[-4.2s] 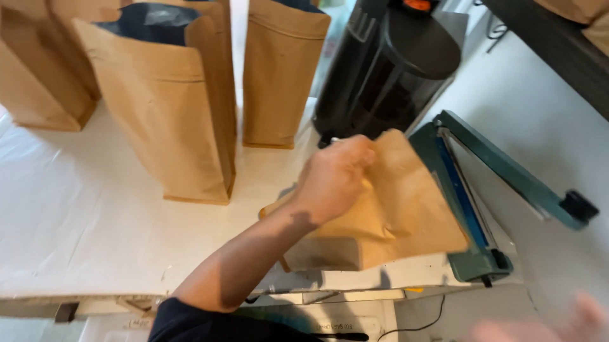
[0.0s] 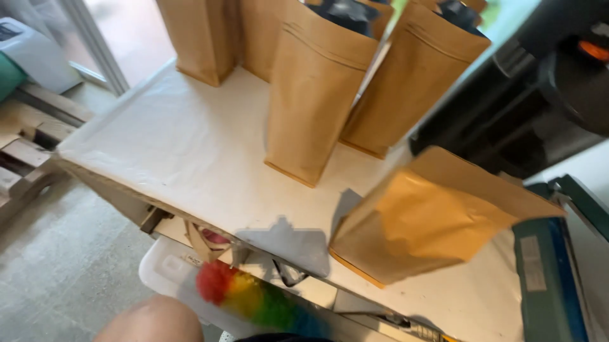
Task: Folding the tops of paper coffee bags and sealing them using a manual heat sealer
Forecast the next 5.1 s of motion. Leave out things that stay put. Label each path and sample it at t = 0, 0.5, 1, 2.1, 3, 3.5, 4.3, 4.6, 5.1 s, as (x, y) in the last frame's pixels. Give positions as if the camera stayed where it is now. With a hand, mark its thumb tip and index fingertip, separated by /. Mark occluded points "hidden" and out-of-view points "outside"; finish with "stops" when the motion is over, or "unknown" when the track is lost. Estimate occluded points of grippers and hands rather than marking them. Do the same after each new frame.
kraft paper coffee bag: (428, 219) (428, 219) (428, 219) (421, 225) (139, 94) (90, 81) (215, 103) (212, 103) (203, 95)

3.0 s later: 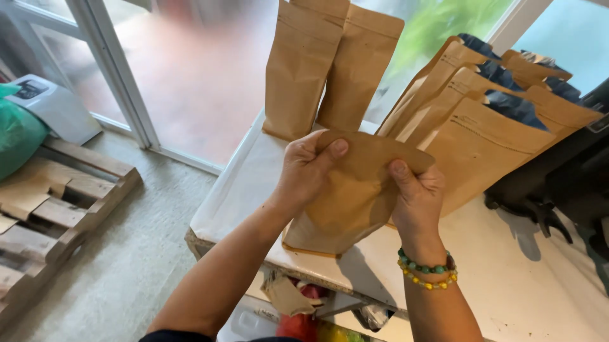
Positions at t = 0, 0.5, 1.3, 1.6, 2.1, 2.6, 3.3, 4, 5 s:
kraft paper coffee bag: (352, 195) (337, 195) (353, 176) (347, 175) (348, 171) (357, 167) (365, 130) (370, 92) (360, 97)
left hand: (349, 143)/(352, 145) (353, 145)/(365, 138) (322, 231)/(299, 175) (323, 236)/(302, 175) (327, 270)/(319, 233) (332, 224)/(306, 175) (336, 188)/(313, 151) (339, 174)/(315, 146) (336, 166)/(317, 138)
right hand: (394, 157)/(396, 154) (381, 147)/(386, 141) (333, 231)/(360, 205) (339, 234)/(359, 207) (351, 239)/(356, 214) (370, 216)/(365, 222) (348, 185)/(362, 171) (345, 164)/(367, 155) (340, 163)/(372, 158)

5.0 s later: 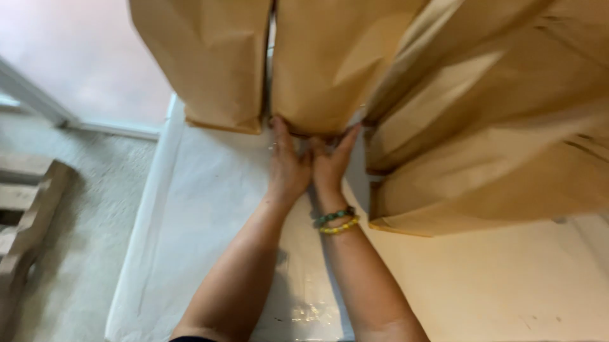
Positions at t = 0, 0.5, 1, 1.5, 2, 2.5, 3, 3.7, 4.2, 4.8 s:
kraft paper coffee bag: (333, 57) (381, 102) stops
kraft paper coffee bag: (495, 185) (495, 185) (504, 172) (557, 214) outside outside outside outside outside outside
left hand: (309, 147)/(274, 112) (316, 181)/(307, 154) (429, 182)/(408, 148) (482, 219)/(460, 198) outside outside (589, 238)/(563, 236) outside/(567, 253) (588, 286)/(570, 268) (591, 286)/(588, 266)
right hand: (313, 139)/(357, 123) (341, 267)/(346, 238) (512, 220)/(525, 200) (557, 222)/(561, 228) outside outside outside outside outside outside

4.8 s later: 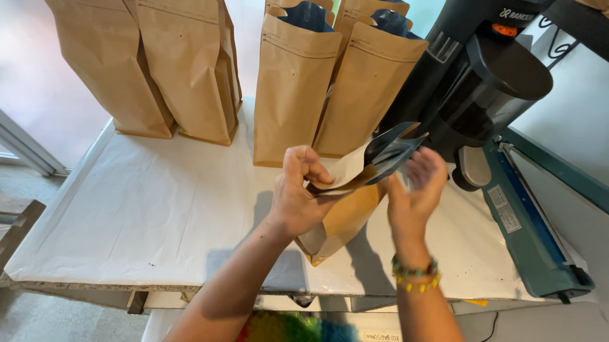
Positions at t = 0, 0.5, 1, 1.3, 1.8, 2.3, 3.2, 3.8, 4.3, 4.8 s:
kraft paper coffee bag: (350, 195) (373, 177) (368, 186) (370, 183) (364, 183) (368, 173) (364, 194) (354, 194) (348, 185) (339, 201)
left hand: (345, 192)/(324, 169) (345, 189)/(339, 159) (348, 180)/(321, 144) (355, 185)/(329, 160) (344, 176)/(326, 165) (342, 155)/(315, 167) (371, 156)/(369, 143) (350, 172)/(347, 162) (353, 178)/(330, 195) (342, 171)/(318, 121)
right hand: (378, 172)/(413, 153) (361, 189)/(372, 169) (396, 194)/(420, 194) (385, 189)/(402, 188) (392, 184)/(408, 183) (401, 157)/(408, 156) (387, 153)/(401, 148) (375, 171)/(386, 160) (350, 196)/(369, 144) (363, 190)/(364, 172)

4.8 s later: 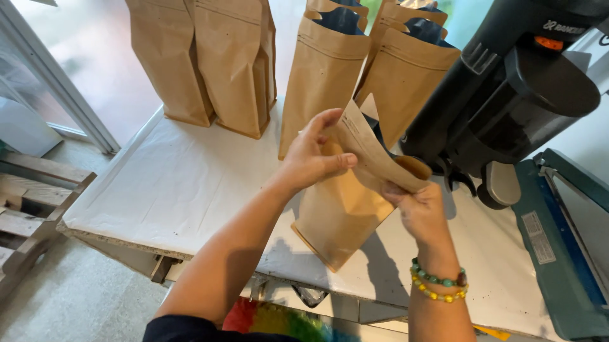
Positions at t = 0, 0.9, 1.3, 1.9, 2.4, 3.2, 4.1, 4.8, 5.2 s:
kraft paper coffee bag: (354, 195) (356, 203) (352, 201) (359, 192) (362, 195) (517, 282) (481, 249) stops
left hand: (359, 165)/(342, 116) (357, 156)/(359, 152) (361, 146)/(362, 144) (339, 160)/(334, 168) (334, 163)/(334, 173) (539, 232)/(535, 236) (534, 224)/(523, 227) (535, 221)/(526, 224) (538, 224)/(531, 227)
right hand: (379, 187)/(382, 170) (391, 168)/(401, 161) (395, 157)/(406, 158) (395, 177)/(400, 171) (403, 180)/(404, 189) (568, 324)/(566, 322) (552, 271)/(542, 264) (591, 312)/(592, 307) outside

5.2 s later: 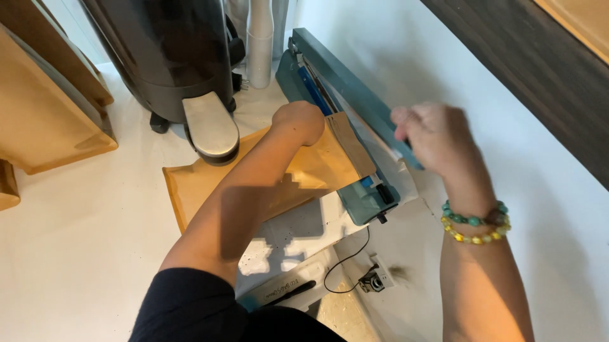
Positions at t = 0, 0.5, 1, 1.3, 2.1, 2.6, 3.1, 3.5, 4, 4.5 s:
teal manual heat sealer: (347, 119) (341, 122) (339, 123) (341, 122) (351, 131) (354, 125) (347, 125) (345, 122) (340, 120) (340, 119)
right hand: (392, 113)/(398, 139) (372, 137)/(390, 162) (373, 138)/(391, 167) (374, 134)/(396, 160) (370, 135)/(394, 156) (377, 138)/(392, 160) (376, 132)/(400, 154) (378, 122)/(401, 144) (370, 134)/(391, 160) (369, 135)/(390, 161)

